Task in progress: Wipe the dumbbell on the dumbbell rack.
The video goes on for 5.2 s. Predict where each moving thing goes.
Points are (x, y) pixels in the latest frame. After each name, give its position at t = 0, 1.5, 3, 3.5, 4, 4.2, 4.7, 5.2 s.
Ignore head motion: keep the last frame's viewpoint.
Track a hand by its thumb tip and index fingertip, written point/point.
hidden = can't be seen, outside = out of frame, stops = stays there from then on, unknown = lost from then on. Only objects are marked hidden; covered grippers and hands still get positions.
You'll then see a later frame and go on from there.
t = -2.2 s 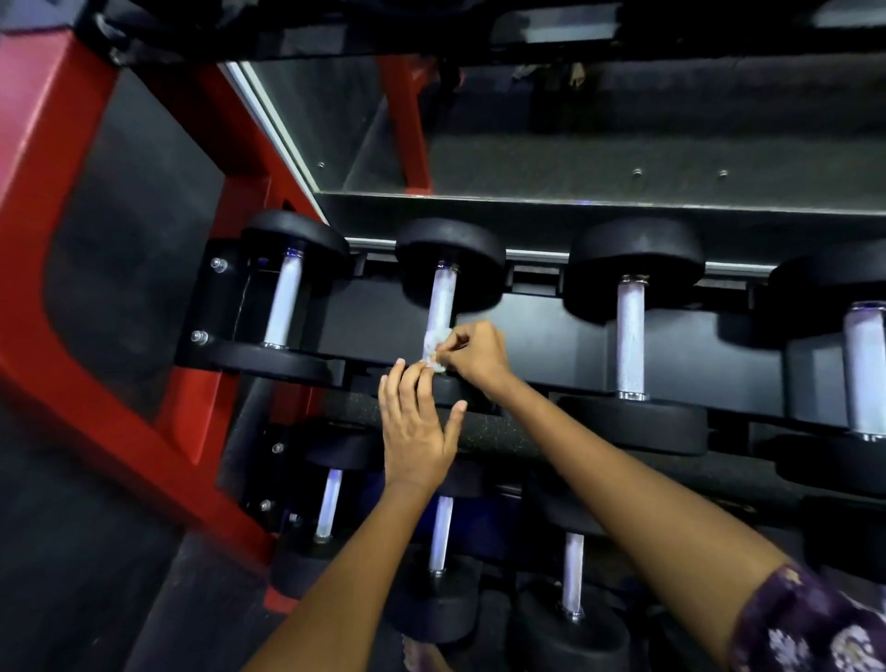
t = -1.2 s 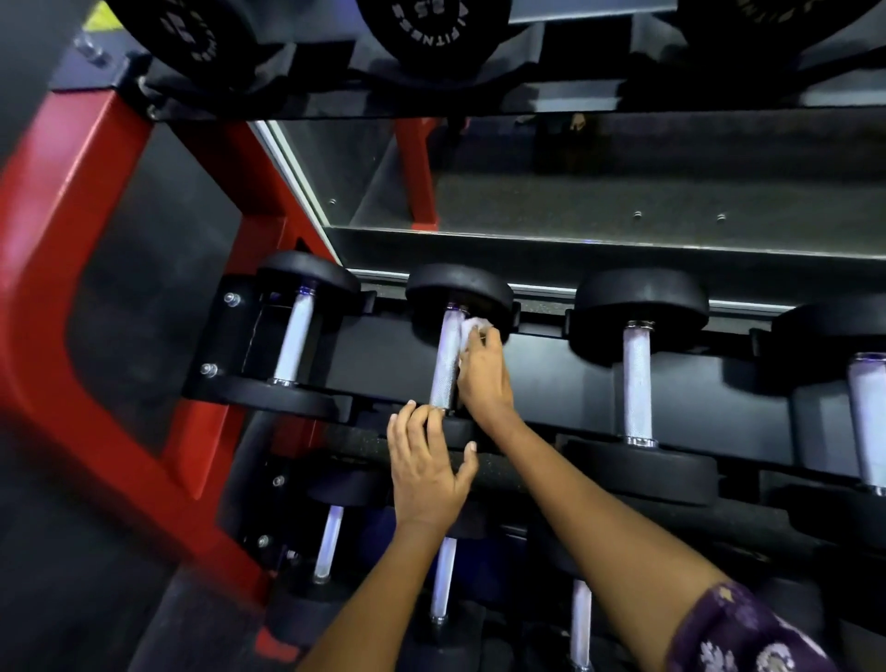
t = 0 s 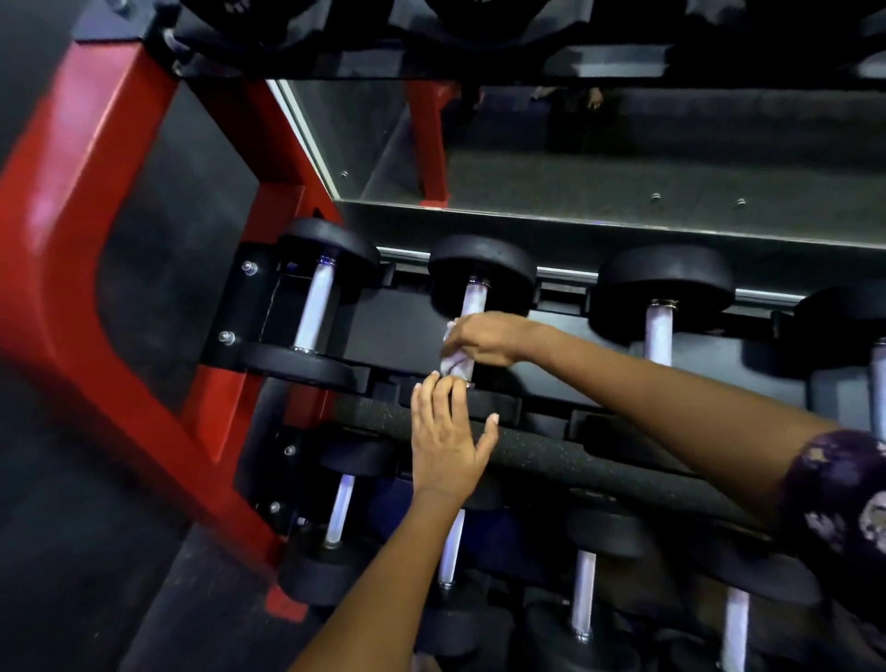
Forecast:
small white wipe: (454, 356) (460, 309) (483, 330) (485, 358) (471, 363) (480, 347) (468, 336) (478, 303)
right hand: (456, 357)/(449, 361) (481, 350)/(488, 358) (469, 279)/(460, 310) (512, 294)/(480, 355) (490, 294)/(482, 351) (510, 274)/(470, 341) (494, 314)/(466, 326) (495, 309)/(500, 301)

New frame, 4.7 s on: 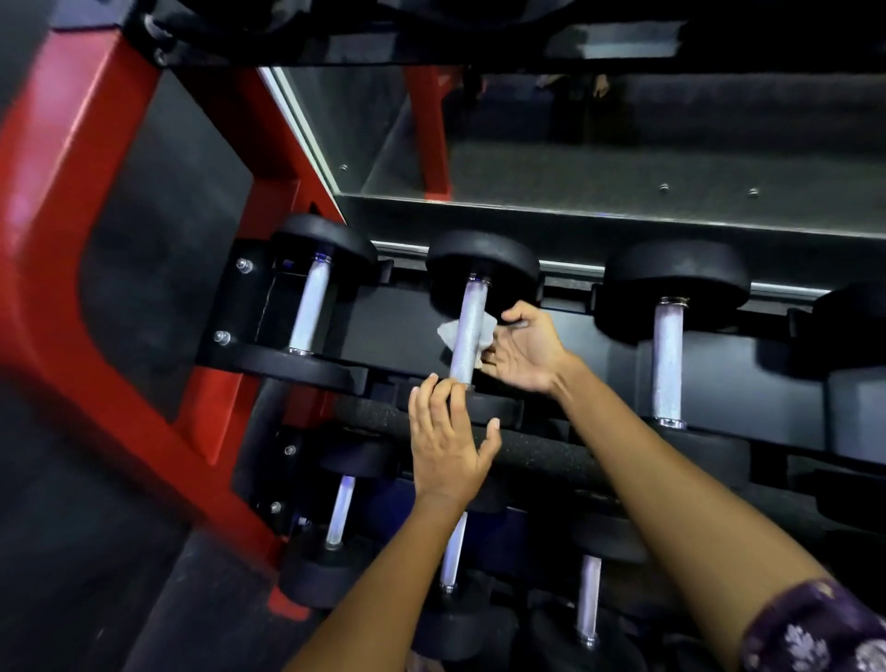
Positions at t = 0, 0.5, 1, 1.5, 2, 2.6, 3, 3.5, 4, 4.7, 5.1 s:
small white wipe: (467, 335) (476, 301) (464, 325) (460, 314) (484, 367) (705, 416) (720, 375) (655, 362) (656, 397) stops
left hand: (487, 411)/(456, 382) (487, 409)/(455, 379) (488, 411)/(455, 381) (491, 411)/(458, 381) (495, 412)/(454, 370) (695, 506)/(646, 430) (748, 446)/(655, 400) (759, 462)/(642, 400) (760, 462)/(648, 402) stops
right hand: (494, 312)/(464, 325) (495, 307)/(500, 298) (464, 349)/(454, 321) (481, 333)/(451, 322) (501, 361)/(490, 351) (721, 409)/(707, 405) (733, 363)/(719, 357) (667, 369)/(659, 364) (680, 407)/(663, 401) (690, 398)/(679, 404) (684, 395)/(674, 401)

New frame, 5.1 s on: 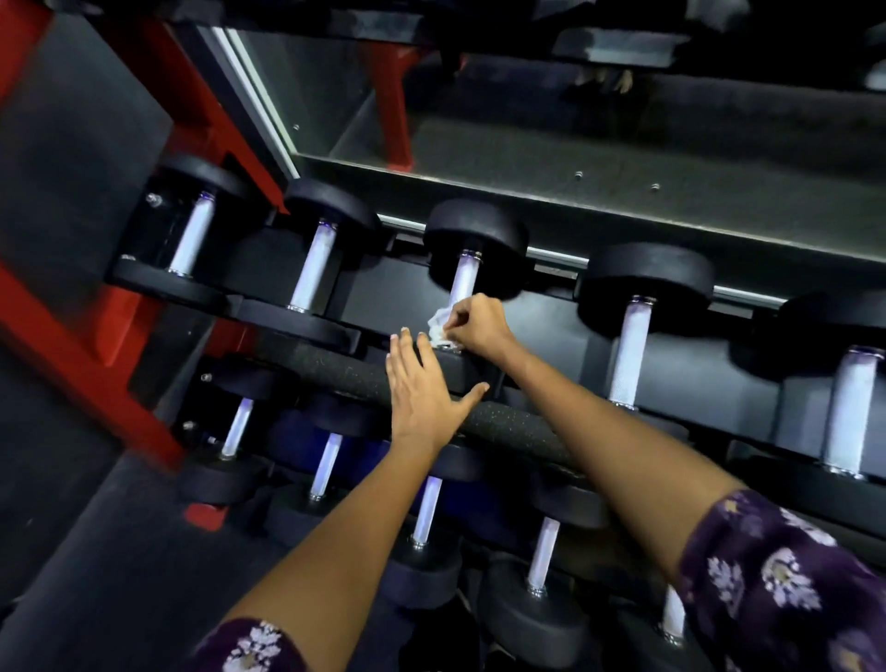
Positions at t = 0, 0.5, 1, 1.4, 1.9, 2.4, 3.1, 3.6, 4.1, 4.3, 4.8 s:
small white wipe: (440, 326) (446, 305) (443, 340) (437, 337) (427, 333) (460, 339) (464, 339) (471, 318) (475, 286) (480, 274) (465, 266)
left hand: (485, 379)/(415, 331) (486, 378)/(415, 332) (485, 377)/(411, 329) (487, 379)/(411, 329) (485, 379)/(409, 330) (486, 377)/(410, 329) (485, 376)/(412, 330) (485, 376)/(414, 332) (483, 387)/(418, 344) (486, 385)/(422, 353) (484, 380)/(421, 346)
right hand: (459, 329)/(453, 334) (461, 308)/(458, 312) (455, 349)/(451, 347) (452, 341)/(446, 344) (444, 338)/(435, 340) (477, 352)/(470, 355) (477, 311)/(469, 326) (489, 307)/(471, 309) (460, 285)/(454, 273) (481, 281)/(488, 273) (476, 285)/(478, 279)

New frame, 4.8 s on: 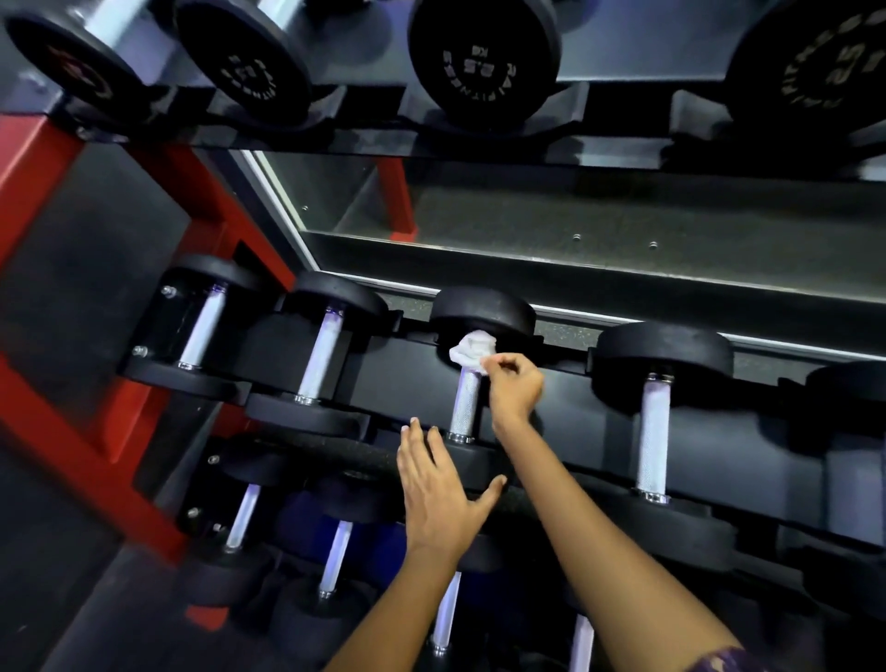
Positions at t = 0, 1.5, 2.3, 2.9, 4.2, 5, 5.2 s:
small white wipe: (472, 351) (460, 356) (454, 370) hidden (462, 382) (437, 405) (450, 357)
right hand: (484, 368)/(486, 363) (472, 382)/(458, 359) (467, 403)/(464, 402) (464, 397)/(451, 392) (488, 375)/(472, 377) (445, 412)/(443, 410) (464, 367)/(463, 367)

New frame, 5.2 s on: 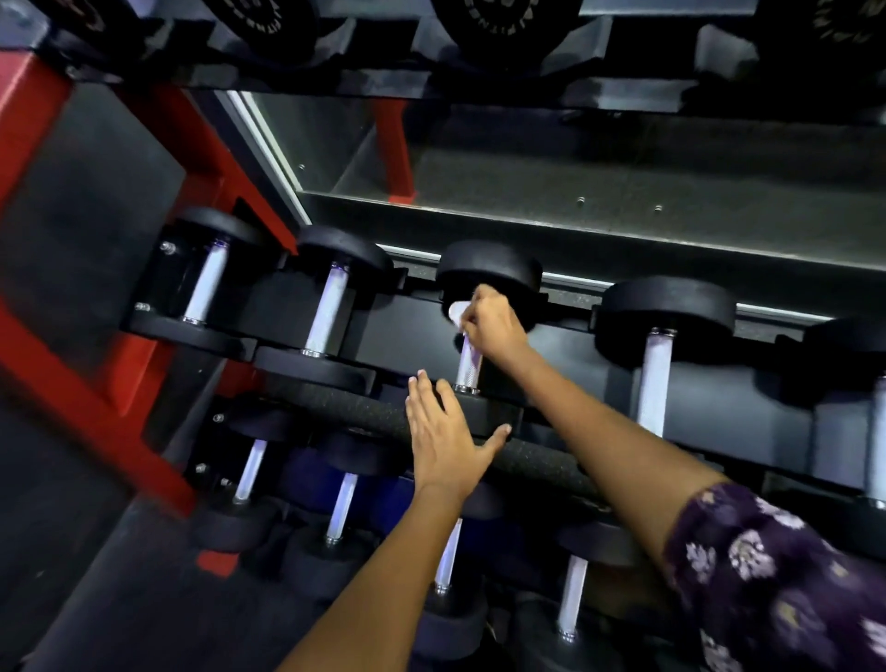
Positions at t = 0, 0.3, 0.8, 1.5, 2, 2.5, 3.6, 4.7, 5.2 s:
small white wipe: (458, 313) (459, 322) (464, 375) (700, 458) (807, 561) (786, 497) (643, 386) (649, 427) (652, 392)
left hand: (505, 424)/(436, 381) (507, 419)/(435, 374) (499, 432)/(438, 372) (686, 461)/(690, 467) (763, 581)/(806, 567) (701, 497)/(705, 487) (739, 488)/(595, 439) (736, 483)/(614, 426) (739, 481)/(626, 417)
right hand: (472, 323)/(470, 323) (469, 332)/(465, 335) (483, 383)/(474, 380) (725, 491)/(720, 470) (842, 600)/(811, 542) (790, 501)/(822, 503) (664, 394)/(657, 393) (670, 437)/(669, 433) (677, 408)/(668, 406)

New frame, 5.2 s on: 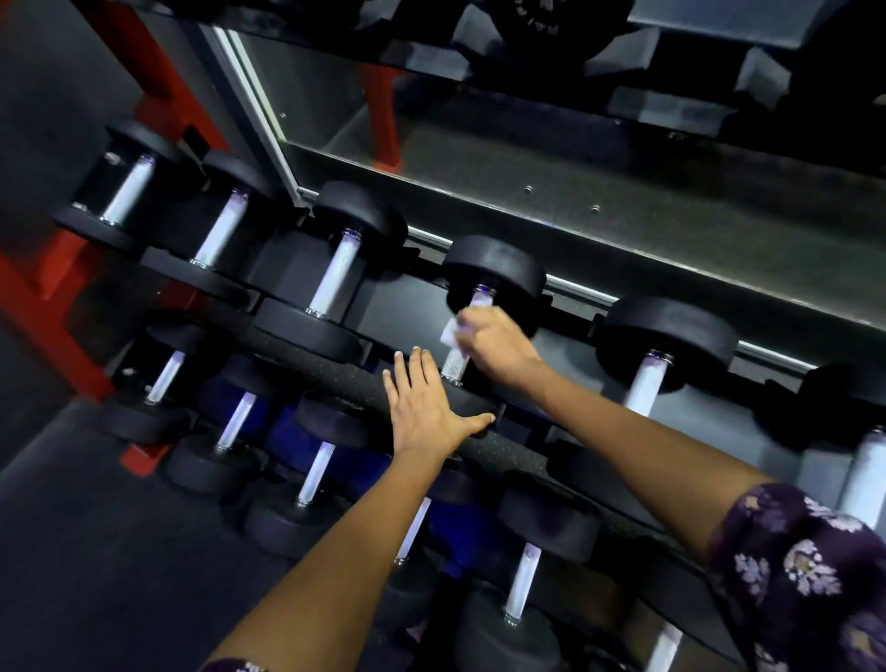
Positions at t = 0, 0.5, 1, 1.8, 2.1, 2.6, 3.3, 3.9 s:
small white wipe: (453, 333) (449, 337) (444, 353) (455, 321) (446, 343) (447, 340) (458, 376) (450, 372)
right hand: (469, 349)/(466, 348) (480, 341)/(445, 319) (468, 368)/(432, 350) (469, 331)/(462, 322) (458, 353)/(456, 351) (463, 343)/(464, 345) (475, 381)/(466, 379) (465, 381)/(454, 377)

